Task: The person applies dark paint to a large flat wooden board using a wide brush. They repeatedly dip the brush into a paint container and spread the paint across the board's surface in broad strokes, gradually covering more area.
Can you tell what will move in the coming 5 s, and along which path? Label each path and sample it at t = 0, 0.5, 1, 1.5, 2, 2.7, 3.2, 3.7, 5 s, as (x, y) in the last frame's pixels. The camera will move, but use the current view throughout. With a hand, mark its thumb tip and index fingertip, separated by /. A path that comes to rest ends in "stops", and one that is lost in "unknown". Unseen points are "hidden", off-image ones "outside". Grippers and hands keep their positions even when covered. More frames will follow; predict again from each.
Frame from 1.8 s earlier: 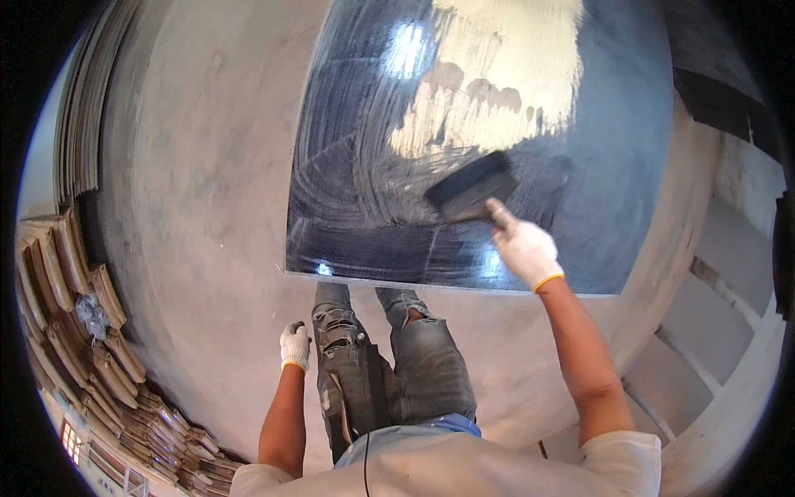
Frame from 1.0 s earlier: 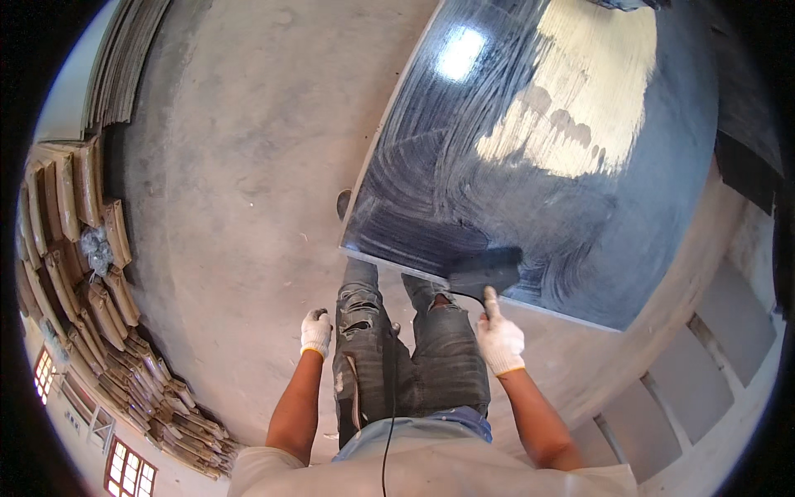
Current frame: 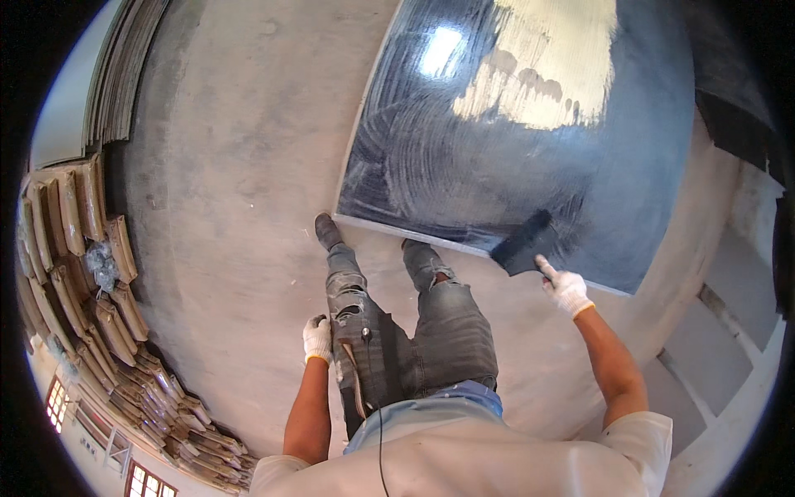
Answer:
wide black paintbrush: (524, 246) (413, 211) (415, 140) (391, 188) (416, 141) (474, 42) (521, 45) (475, 132) (477, 50)
left hand: (325, 319)/(324, 315) (277, 313)/(278, 308) (256, 288)/(257, 283) (238, 299)/(240, 294) (182, 226)/(184, 221) (181, 66)/(187, 65) outside outside outside
right hand: (546, 281)/(538, 257) (429, 258)/(428, 226) (420, 183)/(432, 156) (380, 221)/(399, 198) (397, 178)/(423, 159) (452, 55)/(475, 59) (494, 38)/(508, 59) (444, 102)/(450, 125) (446, 50)/(464, 65)

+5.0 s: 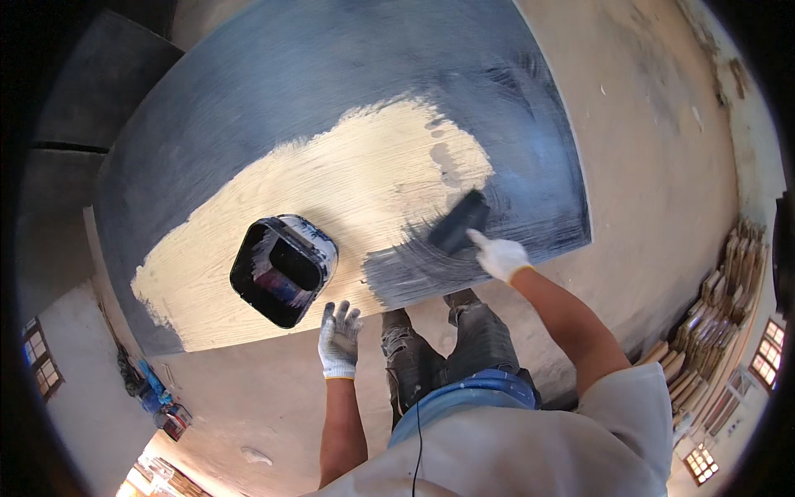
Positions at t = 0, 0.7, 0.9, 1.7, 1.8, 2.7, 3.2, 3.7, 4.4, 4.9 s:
wide black paintbrush: (460, 224) (449, 200) (515, 146) (522, 217) (577, 222) (546, 244) (387, 285) (390, 269) (386, 277) (377, 278)
black square paint bucket: (283, 270) (267, 278) (275, 277) (249, 297) (257, 290) stops
left hand: (329, 319)/(332, 302) (281, 328)/(281, 307) (286, 327)/(285, 307) (266, 331)/(267, 318) (276, 332)/(276, 320) (309, 364)/(309, 356) (303, 376)/(303, 367) (350, 392)/(350, 382) (373, 394)/(371, 383) (386, 387)/(384, 377)
right hand: (485, 245)/(476, 224) (469, 226)/(465, 204) (515, 171)/(516, 152) (533, 250)/(534, 229) (569, 247)/(573, 228) (534, 266)/(540, 251) (406, 318)/(403, 291) (425, 278)/(405, 269) (412, 279)/(394, 273) (409, 278)/(394, 272)

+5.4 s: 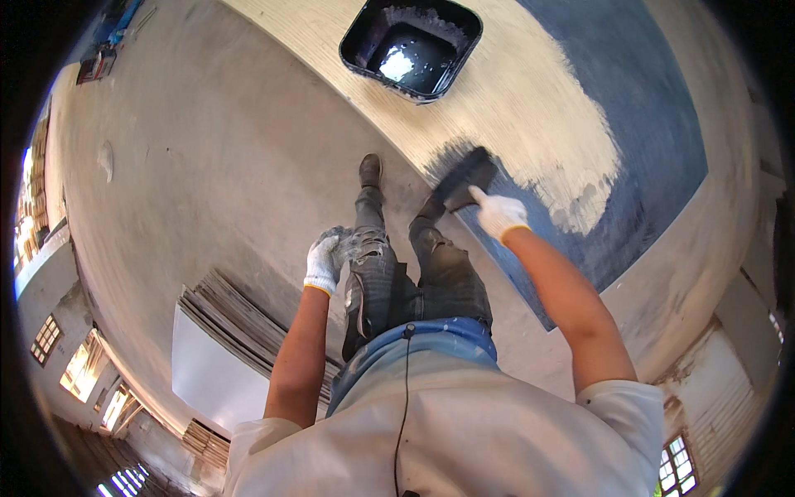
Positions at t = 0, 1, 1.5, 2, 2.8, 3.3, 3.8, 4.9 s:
wide black paintbrush: (465, 181) (474, 192) (460, 175) (551, 239) (438, 42) (377, 14) (291, 2) outside
black square paint bucket: (411, 46) (411, 46) (411, 46) (411, 46) (428, 57) (357, 25) outside outside
left hand: (334, 239)/(339, 230) (327, 232)/(333, 222) (327, 212)/(335, 203) (374, 152)/(381, 141) (384, 99)/(394, 94) (314, 65)/(318, 55) (251, 42)/(259, 31) (248, 52)/(250, 48)
right hand: (484, 206)/(473, 187) (490, 219)/(483, 197) (475, 207)/(468, 183) (546, 266)/(556, 244) (445, 64)/(455, 66) (370, 36)/(381, 40) (304, 7)/(315, 6) outside

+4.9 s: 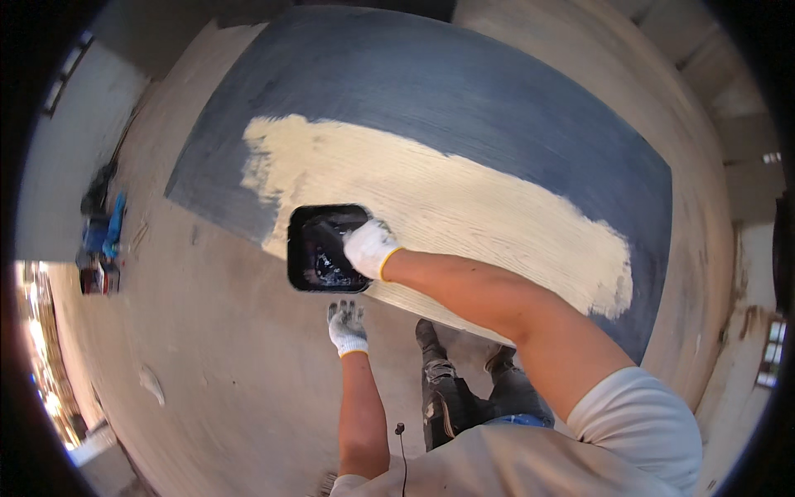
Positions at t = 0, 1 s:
wide black paintbrush: (330, 237) (463, 197)
left hand: (344, 310)/(335, 301) (458, 290)/(433, 281)
right hand: (365, 253)/(364, 243) (485, 218)/(485, 209)

